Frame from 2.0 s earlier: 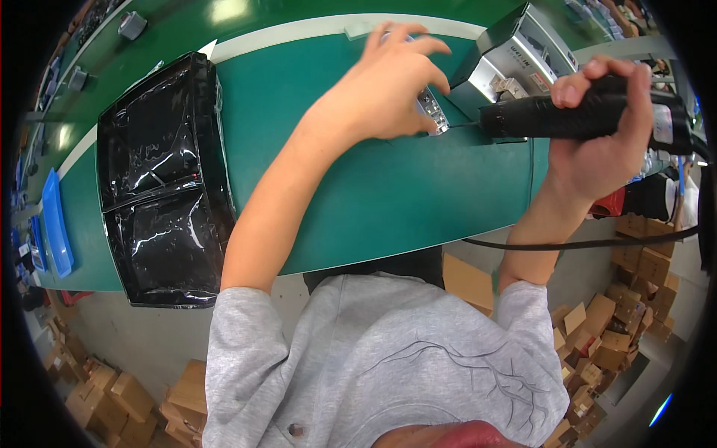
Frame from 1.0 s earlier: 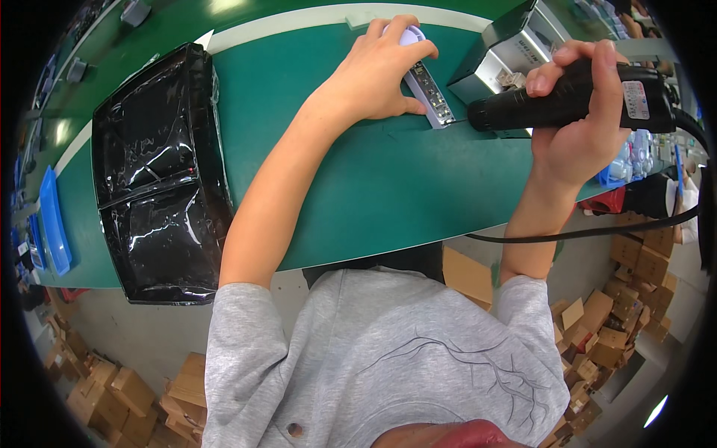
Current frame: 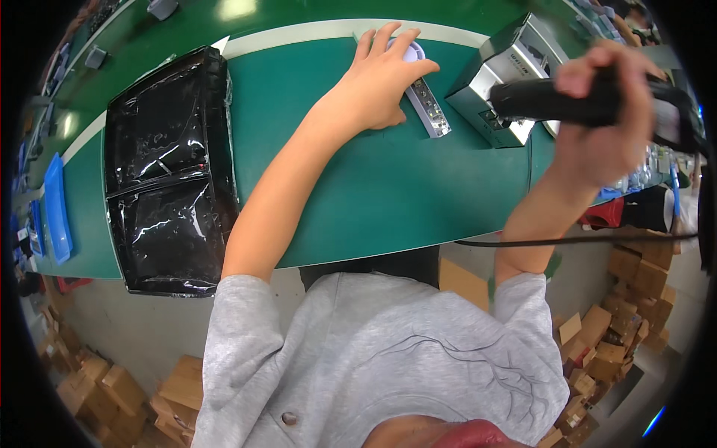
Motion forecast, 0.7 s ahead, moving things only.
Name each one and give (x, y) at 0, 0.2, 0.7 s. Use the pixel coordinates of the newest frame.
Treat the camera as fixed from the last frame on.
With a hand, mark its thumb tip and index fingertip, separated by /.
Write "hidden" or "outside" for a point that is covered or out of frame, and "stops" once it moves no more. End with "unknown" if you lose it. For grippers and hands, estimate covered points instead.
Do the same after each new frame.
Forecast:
black electric screwdriver: (588, 103) (621, 113) (653, 145)
lavender handheld fan body: (423, 94) (417, 85) outside
left hand: (398, 102)/(429, 67) (434, 129)/(438, 91) outside

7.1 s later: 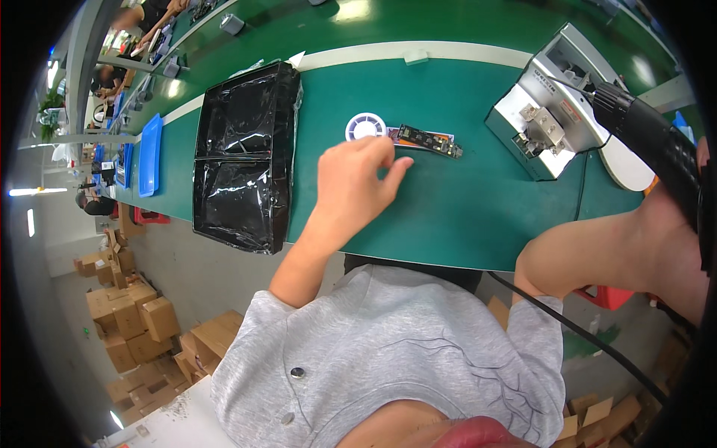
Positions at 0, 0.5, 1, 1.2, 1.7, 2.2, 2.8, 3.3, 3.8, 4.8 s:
black electric screwdriver: hidden hidden (649, 137) (626, 171) (454, 188) (479, 217) (475, 235) stops
narrow black circuit board: (429, 141) (429, 141) (419, 122) (422, 106) (430, 112) (424, 135) (419, 132) (428, 133) (425, 139) (421, 134)
left hand: (406, 166)/(385, 165) (404, 144)/(401, 125) (392, 135)/(388, 118) (397, 124)/(394, 109) (399, 118)/(401, 105) (400, 126)/(406, 114) (381, 156)/(389, 133) (394, 164)/(393, 129) (386, 165)/(393, 128) (384, 159)/(392, 134)

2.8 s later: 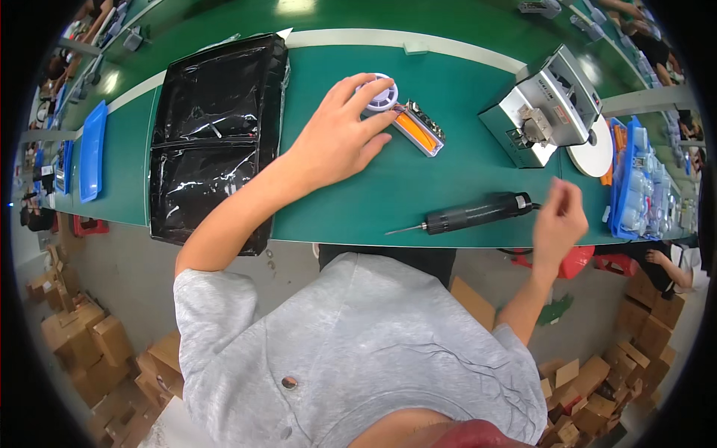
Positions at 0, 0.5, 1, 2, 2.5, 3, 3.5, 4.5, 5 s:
black electric screwdriver: (476, 213) (476, 213) (476, 213) (476, 213) (476, 213) (476, 213) (476, 213) (637, 198) (612, 122)
lavender handheld fan body: (403, 118) (398, 118) (397, 117) (396, 121) (393, 125) (394, 116) (389, 117) (450, 139) (442, 142)
narrow black circuit board: (425, 119) (428, 120) (426, 126) (422, 121) (407, 127) (406, 124) (404, 127) (463, 152) (461, 154)
left hand: (383, 140)/(395, 118) (389, 150)/(393, 115) (381, 150)/(395, 114) (380, 144)/(392, 119) (384, 128)/(389, 96) (394, 135)/(405, 105) (377, 124)/(384, 106) (445, 138)/(451, 127) (441, 144)/(443, 133)
right hand: (554, 181)/(555, 184) (417, 126)/(416, 105) (413, 132)/(412, 111) (409, 120)/(412, 111) (402, 134)/(407, 118) (394, 134)/(401, 118) (496, 193)/(501, 204) (667, 183)/(669, 172) (625, 77)/(640, 86)

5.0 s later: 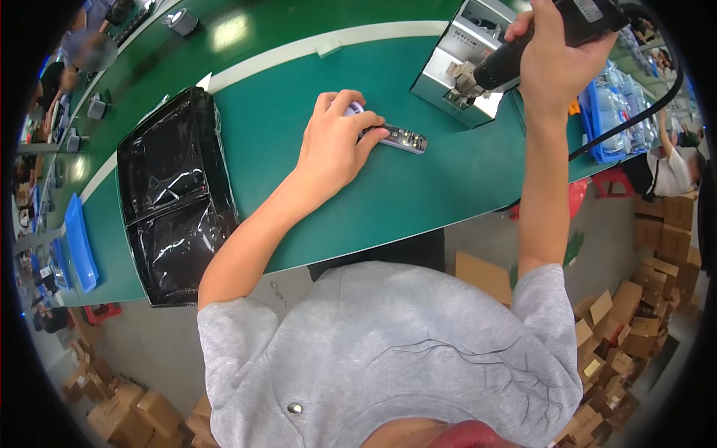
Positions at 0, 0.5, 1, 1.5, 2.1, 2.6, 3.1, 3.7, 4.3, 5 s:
black electric screwdriver: (543, 45) (515, 69) (507, 74) (512, 76) (508, 73) (504, 76) (509, 70) (513, 43) (407, 26) (411, 35)
left hand: (380, 134)/(379, 121) (379, 135)/(385, 124) (380, 134)/(384, 122) (380, 134)/(384, 123) (380, 135)/(384, 123) (379, 135)/(384, 124) (377, 130)/(375, 103) (389, 142)/(378, 97) (388, 141)/(378, 90) (386, 138)/(372, 89)
right hand: outside (509, 19)/(530, 19) (501, 23)/(522, 24) (507, 25)/(525, 19) (506, 27)/(533, 13) (546, 61)/(559, 18) (547, 26)/(559, 0) outside outside (436, 12)/outside

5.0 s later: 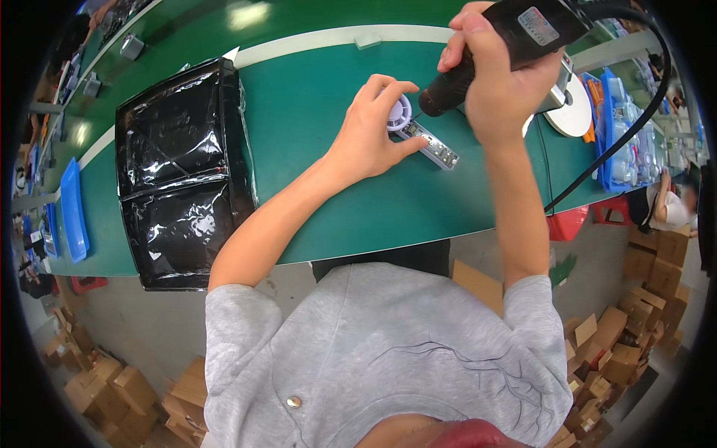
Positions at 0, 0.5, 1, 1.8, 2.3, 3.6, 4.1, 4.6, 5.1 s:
black electric screwdriver: (502, 54) (589, 80) (517, 68) (507, 66) (539, 73) (526, 64) (505, 63) (502, 68) (608, 78)
left hand: (420, 141)/(415, 90) (423, 141)/(414, 93) (424, 143)/(414, 96) (423, 146)/(415, 97) (420, 145)/(416, 105) stops
right hand: (525, 38)/(554, 6) (593, 35)/(609, 43) (565, 53)/(580, 17) (535, 47)/(554, 26) (547, 13)/(533, 8) outside/(542, 0) (482, 19)/outside (459, 36)/(493, 8) (614, 35)/(623, 44)

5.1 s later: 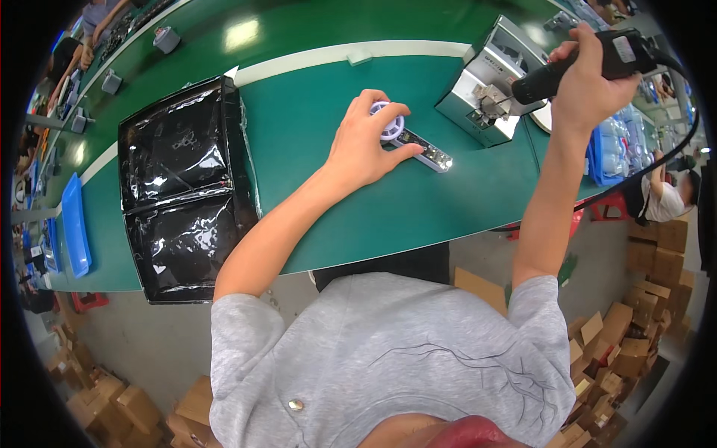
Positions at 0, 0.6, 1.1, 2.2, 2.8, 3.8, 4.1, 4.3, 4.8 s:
black electric screwdriver: (580, 67) (546, 120) (538, 126) (536, 133) (543, 134) (538, 121) (539, 122) (542, 124) (537, 128)
right hand: (582, 25)/(592, 33) (541, 83)/(562, 63) (531, 90)/(553, 74) (535, 98)/(557, 80) (552, 100)/(566, 81) (546, 83)/(557, 71) (547, 84)/(557, 72) (550, 87)/(561, 74) (530, 95)/(549, 75)

